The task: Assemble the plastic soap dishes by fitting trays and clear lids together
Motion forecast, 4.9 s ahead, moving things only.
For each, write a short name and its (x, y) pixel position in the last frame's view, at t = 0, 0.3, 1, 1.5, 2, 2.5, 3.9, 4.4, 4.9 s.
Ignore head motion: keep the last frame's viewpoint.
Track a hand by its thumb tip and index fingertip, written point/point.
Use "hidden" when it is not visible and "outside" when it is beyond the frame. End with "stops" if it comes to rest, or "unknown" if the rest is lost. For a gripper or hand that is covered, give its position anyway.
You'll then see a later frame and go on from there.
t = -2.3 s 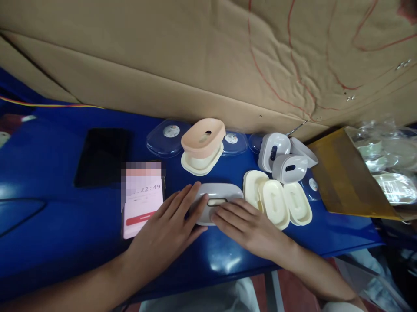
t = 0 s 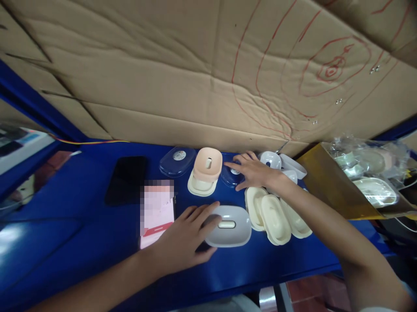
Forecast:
gray slotted soap tray: (228, 225) (230, 216) (224, 219) (222, 218) (222, 218) (224, 220) (224, 195) (228, 189) (228, 189)
gray slotted soap tray: (290, 177) (290, 177) (290, 177) (290, 177) (290, 177) (290, 177) (290, 177) (290, 177) (281, 190)
cream soap dish base: (275, 219) (275, 219) (275, 219) (275, 219) (275, 219) (275, 219) (273, 226) (233, 255) (230, 234)
clear lid with sticker: (233, 173) (233, 171) (224, 215) (222, 214) (222, 214) (224, 216) (225, 192) (229, 185) (229, 185)
left hand: (211, 241)/(220, 223) (215, 238)/(221, 218) (222, 239)/(217, 194) (179, 240)/(171, 201) (210, 252)/(211, 212) (218, 237)/(223, 212) (221, 218)/(224, 195) (215, 283)/(222, 270) (215, 253)/(220, 248)
right hand: (236, 188)/(223, 165) (231, 189)/(223, 160) (215, 245)/(218, 195) (214, 239)/(218, 194) (214, 248)/(218, 202) (229, 241)/(219, 204) (276, 253)/(269, 240) (264, 237)/(260, 219) (280, 209)/(274, 200)

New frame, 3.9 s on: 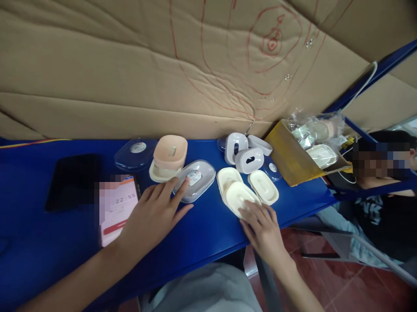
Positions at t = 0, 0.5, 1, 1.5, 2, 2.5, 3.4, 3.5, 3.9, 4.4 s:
gray slotted soap tray: (250, 160) (250, 160) (245, 166) (204, 210) (202, 212) (197, 216) (198, 225) (197, 222) (194, 215) (191, 194)
cream soap dish base: (242, 200) (206, 232) (202, 215) hidden hidden hidden hidden hidden hidden hidden
cream soap dish base: (263, 186) (263, 186) (263, 186) (263, 186) (263, 186) (263, 186) (263, 186) (263, 186) (263, 186) (270, 199)
clear lid with sticker: (272, 168) (272, 168) (272, 168) (272, 168) (272, 168) (267, 166) (197, 222) (196, 219) (195, 212) (193, 191)
left hand: (189, 201)/(190, 180) (186, 257)/(195, 246) (188, 234)/(193, 228) (186, 233)/(191, 217) (189, 238)/(191, 226) (185, 232)/(184, 228) (188, 242)/(192, 200) (188, 242)/(192, 200) (186, 231)/(190, 202) (177, 207)/(181, 192)
right hand: (245, 221)/(239, 212) (233, 210)/(229, 195) (245, 183)/(240, 176) (188, 241)/(179, 232) (231, 207)/(221, 195) (259, 168)/(268, 157) (211, 233)/(190, 223) (209, 232)/(189, 222) (219, 213)/(211, 197) (262, 206)/(258, 196)

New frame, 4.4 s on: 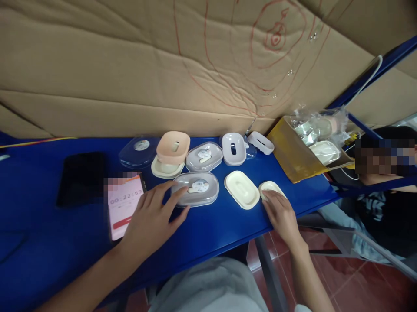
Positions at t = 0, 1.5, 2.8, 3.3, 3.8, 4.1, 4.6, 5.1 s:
gray slotted soap tray: (233, 148) (230, 226) (210, 219) (211, 224) (209, 224) (211, 222) (220, 209) (222, 206)
gray slotted soap tray: (261, 143) (261, 143) (261, 143) (261, 143) (261, 143) (261, 143) (261, 144) (257, 185)
cream soap dish base: (272, 194) (197, 227) hidden hidden hidden hidden hidden hidden
cream soap dish base: (242, 189) (242, 189) (242, 189) (242, 189) (242, 189) (247, 190) (255, 192) (256, 194)
clear lid with sticker: (250, 150) (250, 150) (251, 160) (211, 220) (209, 221) (211, 219) (221, 206) (223, 202)
left hand: (182, 202)/(185, 188) (194, 236)/(203, 203) (191, 231)/(203, 214) (197, 238)/(203, 201) (196, 244)/(202, 203) (201, 242)/(206, 209) (214, 224)/(214, 204) (220, 219)/(214, 200)
right hand: (265, 202)/(261, 192) (248, 249)/(236, 231) (250, 170)/(254, 157) (220, 244)/(214, 219) (233, 234)/(224, 203) (259, 203)/(251, 192) (258, 153)/(257, 147) (255, 201)/(251, 191)

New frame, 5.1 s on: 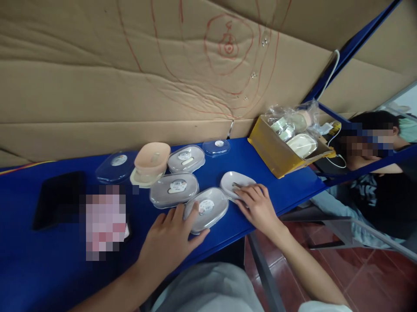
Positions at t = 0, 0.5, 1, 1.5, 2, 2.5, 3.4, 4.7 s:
gray slotted soap tray: (206, 210) (218, 185) (220, 149) stops
gray slotted soap tray: (237, 185) (254, 204) (206, 214) (187, 219) (185, 224) (182, 229) (227, 176) (242, 168)
peach slotted soap tray: (153, 159) (153, 159) (153, 159) (153, 159) (153, 159) (153, 159) (153, 160) (185, 218)
cream soap dish base: (237, 194) (252, 213) hidden hidden hidden hidden hidden hidden
cream soap dish base: (145, 178) (145, 178) (145, 178) (145, 178) (145, 178) (145, 178) (148, 178) (184, 238)
clear lid with sticker: (206, 206) (219, 181) (221, 146) stops
clear lid with sticker: (216, 147) (216, 147) (216, 147) (237, 154) (238, 209) (191, 226) (228, 172) (242, 165)
left hand: (202, 223)/(195, 205) (225, 198)/(213, 181) (198, 240)/(207, 223) (184, 245)/(188, 235) (179, 243)/(187, 223) (178, 244)/(190, 218) (146, 178)/(153, 163) (180, 239)/(184, 211)
right hand: (237, 201)/(233, 191) (256, 221)/(248, 208) (235, 166)/(223, 163) (240, 165)/(240, 152) (243, 229)/(243, 207) (204, 247)/(191, 227) (223, 195)/(214, 178) (197, 232)/(183, 227)

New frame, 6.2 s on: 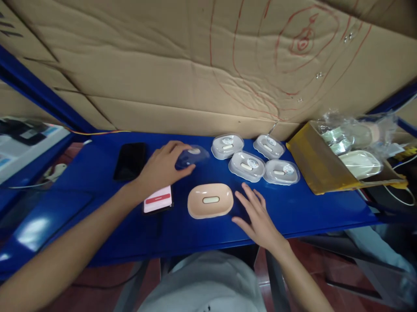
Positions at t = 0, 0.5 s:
clear lid with sticker: (192, 156) (210, 197)
left hand: (190, 167)/(190, 151) (199, 215)/(205, 209)
right hand: (236, 216)/(236, 192) (229, 213)/(219, 200)

